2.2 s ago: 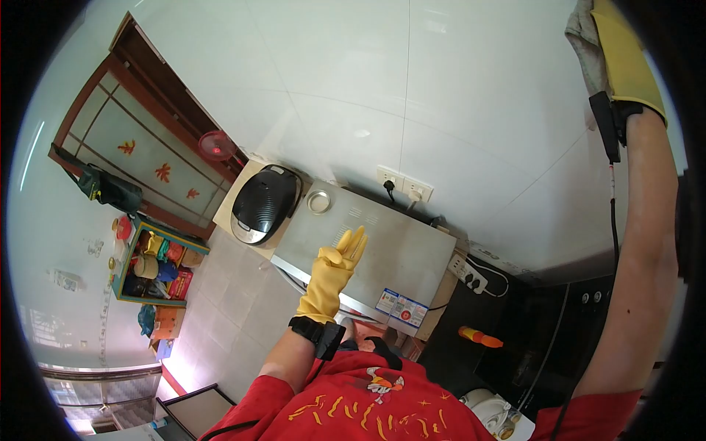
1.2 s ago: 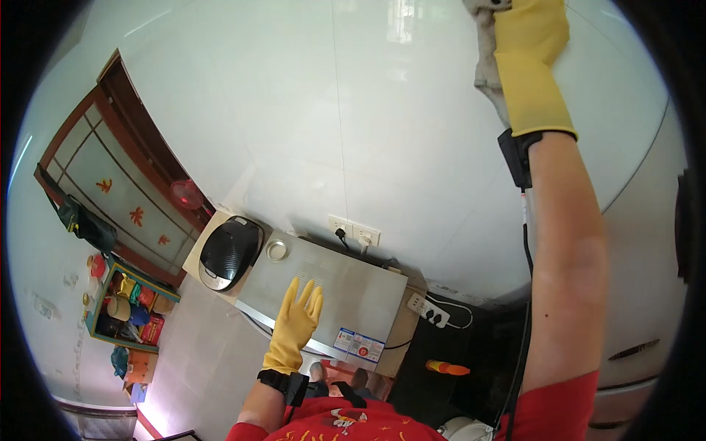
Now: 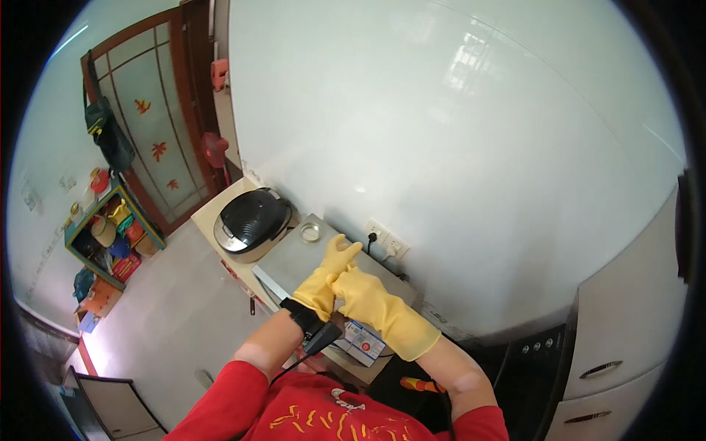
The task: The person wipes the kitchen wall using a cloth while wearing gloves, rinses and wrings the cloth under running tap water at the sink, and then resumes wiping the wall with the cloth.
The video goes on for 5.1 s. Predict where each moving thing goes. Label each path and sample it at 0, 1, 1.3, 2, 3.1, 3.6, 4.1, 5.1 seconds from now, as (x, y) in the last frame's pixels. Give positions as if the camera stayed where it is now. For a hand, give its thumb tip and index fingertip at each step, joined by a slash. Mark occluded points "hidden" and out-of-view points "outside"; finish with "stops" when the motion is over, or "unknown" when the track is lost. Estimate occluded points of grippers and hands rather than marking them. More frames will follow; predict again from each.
gray cleaning cloth: hidden (338, 295) (393, 273) (413, 278) (442, 205) (479, 119) (435, 37) (399, 151)
left hand: (359, 240)/(343, 231) (356, 228)/(365, 234) (404, 283)/(410, 261) (422, 302)/(418, 264) (342, 217)/(346, 211) (293, 259)/(293, 256) (293, 251)/(292, 246) (292, 251)/(291, 247)
right hand: (341, 304)/(334, 286) (343, 298)/(337, 281) (410, 265)/(403, 244) (436, 248)/(453, 244) (449, 191)/(457, 182) (425, 99)/(421, 83) (435, 38)/(432, 21) (367, 151)/(359, 143)

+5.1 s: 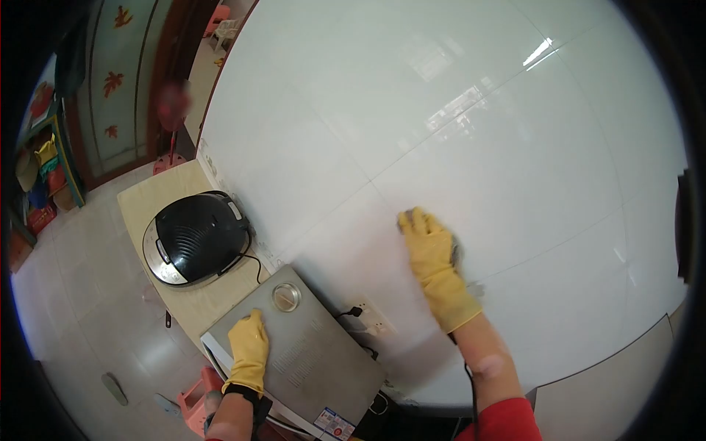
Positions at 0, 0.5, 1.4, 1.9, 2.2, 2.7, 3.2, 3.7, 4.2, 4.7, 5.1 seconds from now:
gray cleaning cloth: (453, 251) (570, 86) (391, 192) (354, 209) (362, 182) (331, 205) (320, 190) (315, 175) (333, 149) (365, 276) (484, 274)
right hand: (409, 229)/(403, 213) (572, 86)/(576, 75) (350, 169)/(350, 162) (340, 157)/(339, 148) (364, 177)/(367, 160) (295, 202)/(288, 185) (312, 149)/(309, 141) (305, 138)/(306, 135) (317, 91)/(320, 85) (335, 279)/(326, 269) (502, 229)/(504, 213)

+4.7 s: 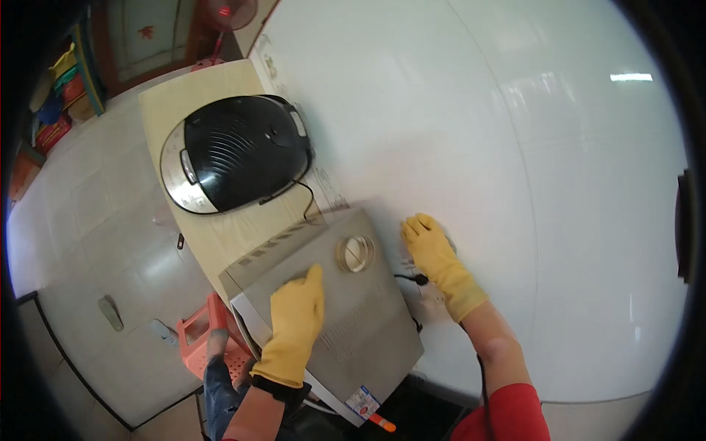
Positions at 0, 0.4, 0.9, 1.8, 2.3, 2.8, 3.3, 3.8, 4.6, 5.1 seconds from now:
gray cleaning cloth: (448, 244) (583, 292) (444, 305) (486, 335) (453, 316) (455, 310) (533, 325) (491, 325) (579, 348) (466, 350)
right hand: (411, 237)/(403, 222) (614, 255)/(621, 241) (452, 285)/(454, 270) (459, 309)/(457, 301) (454, 300)/(452, 295) (460, 302)/(457, 293) (548, 301)/(554, 289) (509, 297)/(512, 284) (610, 327)/(618, 316) (476, 335)/(477, 325)

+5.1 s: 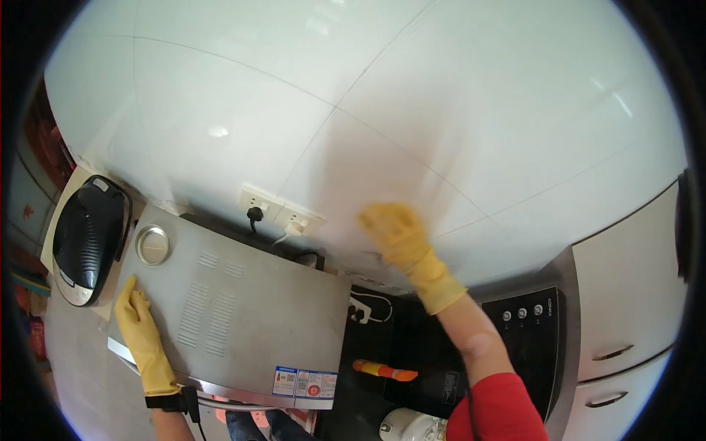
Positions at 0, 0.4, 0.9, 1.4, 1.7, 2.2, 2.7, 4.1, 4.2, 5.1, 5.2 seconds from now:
gray cleaning cloth: (375, 256) (556, 160) (308, 189) (398, 254) (586, 201) (385, 260) (369, 300) (393, 247) (392, 248) (382, 245) (394, 244)
left hand: (135, 291)/(133, 278) (134, 291)/(130, 279) (139, 291)/(135, 278) (138, 290)/(134, 277) (139, 292)/(134, 277) (139, 290)/(135, 279) (183, 292)/(175, 278) (257, 290)/(252, 274) stops
right hand: (377, 228)/(362, 215) (595, 92)/(596, 66) (276, 200)/(264, 182) (401, 254)/(397, 241) (640, 168)/(635, 152) (388, 260)/(387, 250) (408, 273)/(408, 274) (405, 240)/(402, 249) (407, 242)/(402, 249) (398, 237)/(396, 244) (408, 236)/(406, 244)

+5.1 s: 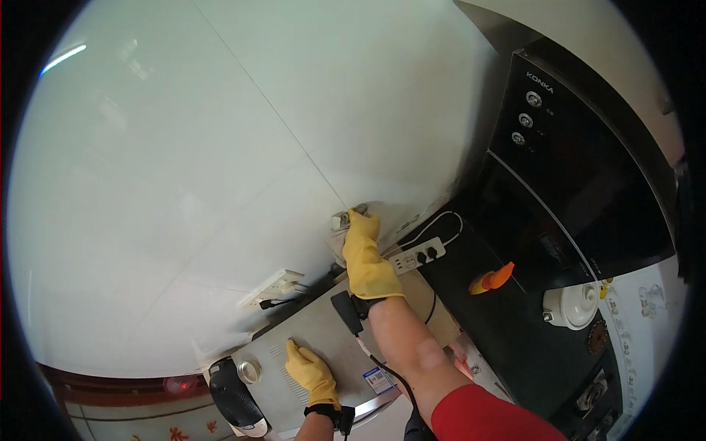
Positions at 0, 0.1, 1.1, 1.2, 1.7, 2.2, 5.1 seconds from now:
gray cleaning cloth: (343, 225) (344, 218) (220, 53) (339, 36) (476, 77) (491, 48) hidden
right hand: (345, 205)/(354, 208) (344, 201)/(354, 204) (107, 99)/(97, 86) (230, 20)/(231, 12) (465, 76)/(479, 67) (476, 41)/(491, 37) unknown

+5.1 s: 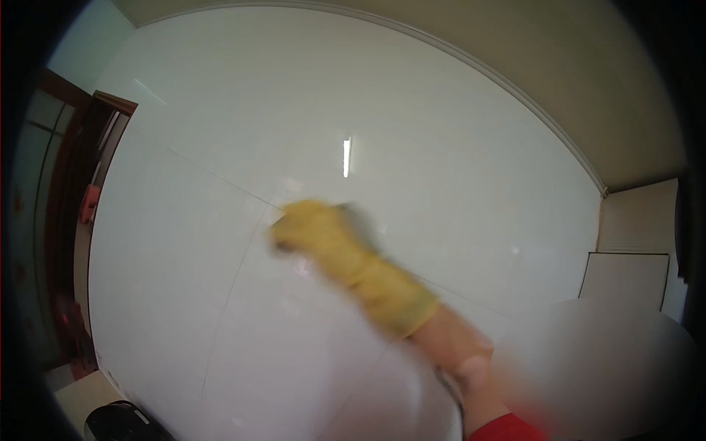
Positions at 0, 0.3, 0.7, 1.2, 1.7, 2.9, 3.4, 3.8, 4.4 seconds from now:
gray cleaning cloth: hidden hidden hidden (274, 418) (421, 353) outside hidden hidden hidden

